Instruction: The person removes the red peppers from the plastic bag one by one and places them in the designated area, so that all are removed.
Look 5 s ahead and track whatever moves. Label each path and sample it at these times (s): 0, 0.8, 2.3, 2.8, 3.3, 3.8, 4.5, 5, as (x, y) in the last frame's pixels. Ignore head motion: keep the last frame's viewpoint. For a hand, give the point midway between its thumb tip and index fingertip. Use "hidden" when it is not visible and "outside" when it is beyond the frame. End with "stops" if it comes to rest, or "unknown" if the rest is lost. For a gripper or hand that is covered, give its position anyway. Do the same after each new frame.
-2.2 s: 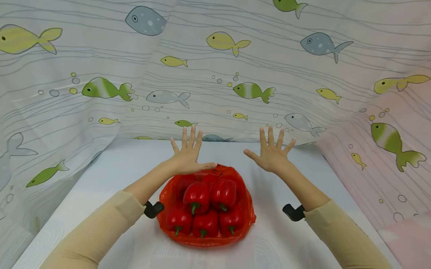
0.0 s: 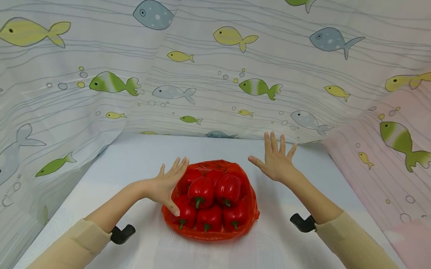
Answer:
red bell pepper: (228, 190) (228, 190) (227, 187) (226, 187) (225, 186) (228, 183) (248, 163) (264, 155)
left hand: (180, 187) (174, 197) unknown
right hand: (255, 145) (251, 154) (223, 187) (220, 189) (220, 187) (223, 183) (243, 162) (259, 153)

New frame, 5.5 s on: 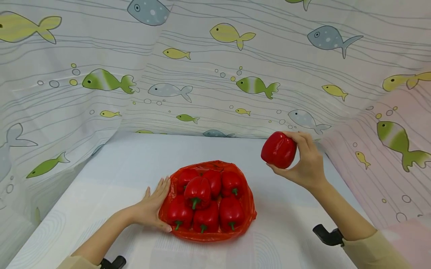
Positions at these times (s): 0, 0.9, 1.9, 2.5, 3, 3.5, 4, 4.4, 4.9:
red bell pepper: (279, 150) (284, 150) (266, 168) (266, 163) stops
right hand: (275, 148) (279, 149) (261, 167) (261, 161) (259, 161) (260, 160) (264, 156) (263, 155) (257, 153)

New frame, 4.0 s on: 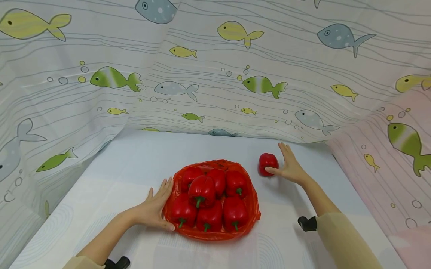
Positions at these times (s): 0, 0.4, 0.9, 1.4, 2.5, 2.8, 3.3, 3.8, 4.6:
right hand: (269, 156) (268, 156) (262, 153) (253, 153) (233, 160) (224, 164) (209, 175) (200, 186) (198, 187)

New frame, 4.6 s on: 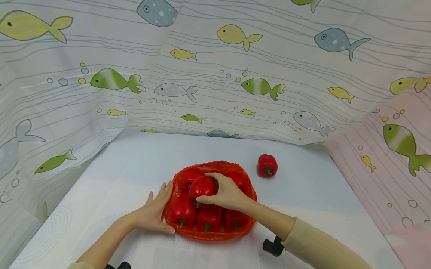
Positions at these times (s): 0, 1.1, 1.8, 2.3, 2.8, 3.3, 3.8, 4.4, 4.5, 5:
red bell pepper: (203, 189) (218, 176) (232, 169) (240, 168) (251, 169) (262, 170) (275, 172) (281, 177) (282, 179) (276, 184)
right hand: (197, 187) (213, 177) (227, 170) (236, 169) (248, 169) (259, 170) (272, 173) (279, 179) (279, 180) (273, 185)

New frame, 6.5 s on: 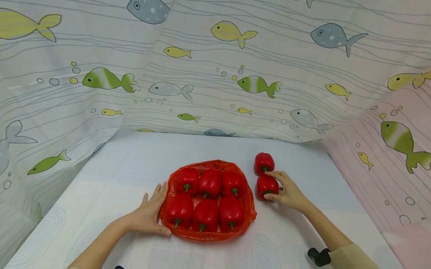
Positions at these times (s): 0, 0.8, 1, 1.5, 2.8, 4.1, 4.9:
right hand: (262, 185) (271, 182) (272, 179) (264, 179) (229, 181) (185, 194) (170, 204)

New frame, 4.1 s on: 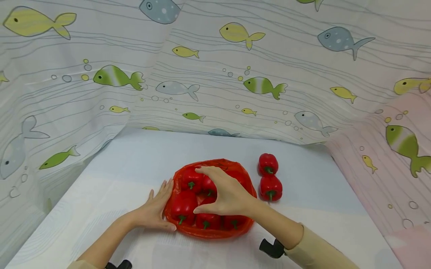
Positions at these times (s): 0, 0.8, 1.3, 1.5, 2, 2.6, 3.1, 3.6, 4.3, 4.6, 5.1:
red bell pepper: (183, 207) (183, 207) (181, 204) (180, 205) (179, 207) (178, 205) (188, 193) (197, 185) (220, 182) (233, 182) (247, 184)
right hand: (191, 191) (175, 200) (171, 203) (169, 206) (169, 209) (171, 207) (177, 193) (187, 185) (214, 181) (227, 180) (242, 182)

